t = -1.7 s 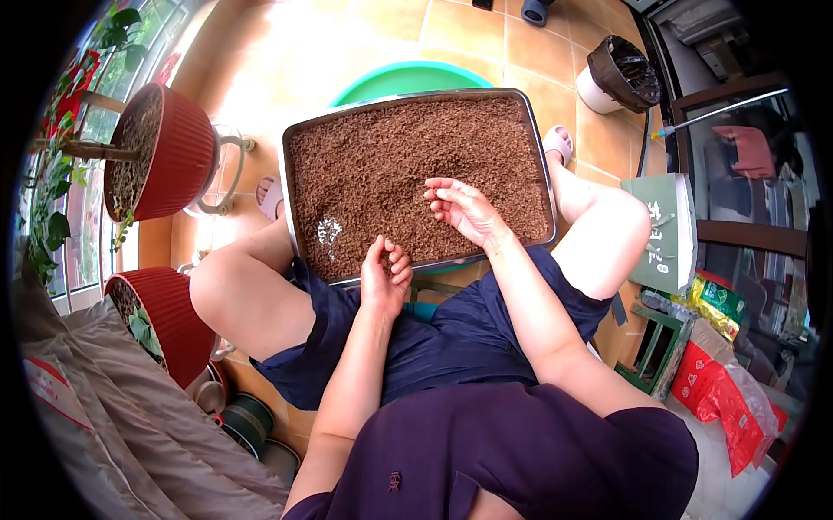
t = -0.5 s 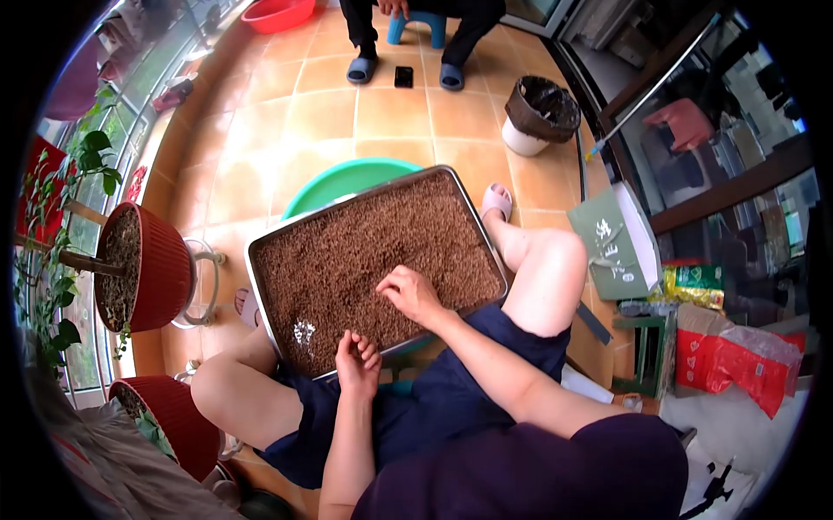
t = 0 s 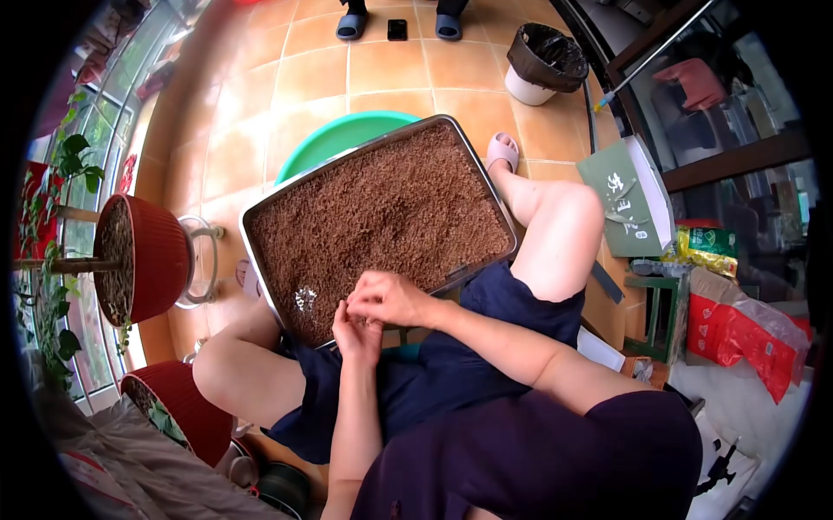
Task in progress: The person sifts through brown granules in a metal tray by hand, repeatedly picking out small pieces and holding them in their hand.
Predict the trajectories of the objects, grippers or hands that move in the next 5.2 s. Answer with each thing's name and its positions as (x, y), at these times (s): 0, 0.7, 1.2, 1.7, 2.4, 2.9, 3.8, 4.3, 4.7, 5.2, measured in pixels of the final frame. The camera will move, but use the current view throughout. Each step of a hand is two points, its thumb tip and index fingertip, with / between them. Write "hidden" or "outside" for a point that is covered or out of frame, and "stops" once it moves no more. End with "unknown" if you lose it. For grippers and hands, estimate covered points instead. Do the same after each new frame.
bunch of small dark brown pieces: (357, 317) (356, 317) (356, 318) (353, 319) (352, 317) (349, 314) (339, 324) (335, 326) (339, 324) (354, 316)
left hand: (343, 300)/(354, 294) (344, 298)/(353, 303) (348, 298)/(354, 287) (342, 298)/(346, 285) (340, 298)/(351, 285) (336, 299)/(350, 288) (319, 313)/(329, 301) (315, 316)/(329, 312) (320, 311)/(335, 309) (336, 296)/(352, 299)
right hand: (360, 304)/(359, 301) (380, 250)/(368, 219) (442, 232)/(432, 228) (383, 293)/(373, 280) (381, 258)/(367, 233) (432, 220)/(425, 217) (378, 258)/(380, 255) (343, 282)/(346, 280) (373, 255)/(371, 255) (359, 276)/(360, 278)

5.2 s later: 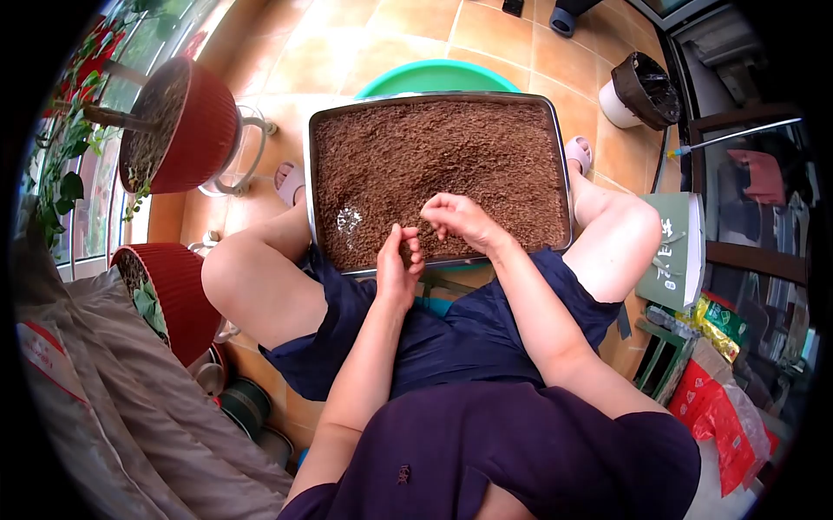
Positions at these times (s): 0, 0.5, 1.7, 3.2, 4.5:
left hand: (394, 226)/(409, 235) (416, 229)/(422, 242) (403, 227)/(415, 239) (400, 227)/(408, 228) (412, 229)/(418, 243)
right hand: (427, 213)/(425, 216) (425, 231)/(423, 229) (466, 181)/(468, 182) (465, 191)/(467, 189) (421, 232)/(419, 234)

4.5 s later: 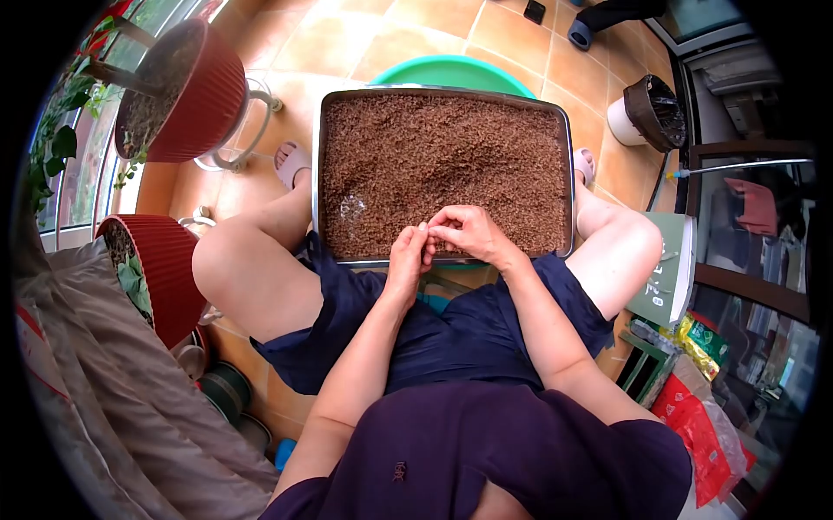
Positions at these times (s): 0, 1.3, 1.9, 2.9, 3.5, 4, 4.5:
bunch of small dark brown pieces: hidden (420, 259) hidden (401, 241) (402, 245) (403, 243) (411, 243)
left hand: (424, 224)/(429, 238) (425, 235)/(430, 253) (450, 226)/(455, 222) (399, 219)/(403, 206) (387, 215)/(403, 231) (387, 214)/(406, 228) (401, 213)/(416, 226)
right hand: (434, 228)/(431, 229) (477, 194)/(457, 191) (461, 230)/(456, 243) (496, 196)/(515, 175) (474, 230)/(472, 221) (534, 192)/(535, 192) (503, 206)/(504, 202)

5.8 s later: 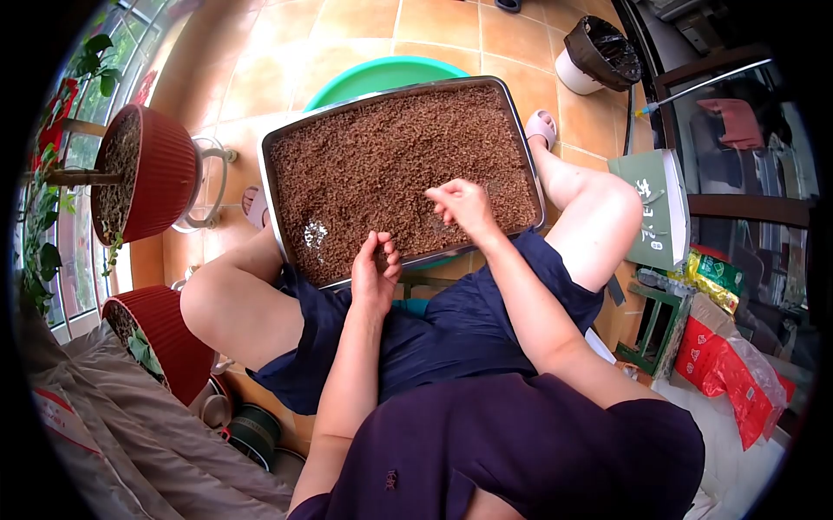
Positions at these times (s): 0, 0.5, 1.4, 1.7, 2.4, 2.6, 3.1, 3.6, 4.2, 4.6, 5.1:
left hand: (370, 232)/(384, 237) (366, 238)/(377, 240) (361, 239)/(373, 240) (361, 239)/(371, 239) (364, 238)/(371, 226) (364, 238)/(369, 224) (373, 231)/(380, 225) (388, 232)/(391, 234) (356, 231)/(363, 232) (359, 237)/(363, 230) (378, 232)/(384, 225)
right hand: (428, 195)/(433, 200) (451, 160)/(456, 159) (438, 185)/(435, 181) (420, 219)/(414, 212) (416, 217)/(415, 211) (424, 196)/(425, 197) (408, 205)/(401, 206) (396, 233)/(396, 228) (446, 197)/(445, 195) (410, 220)/(412, 214) (415, 209)/(416, 210)

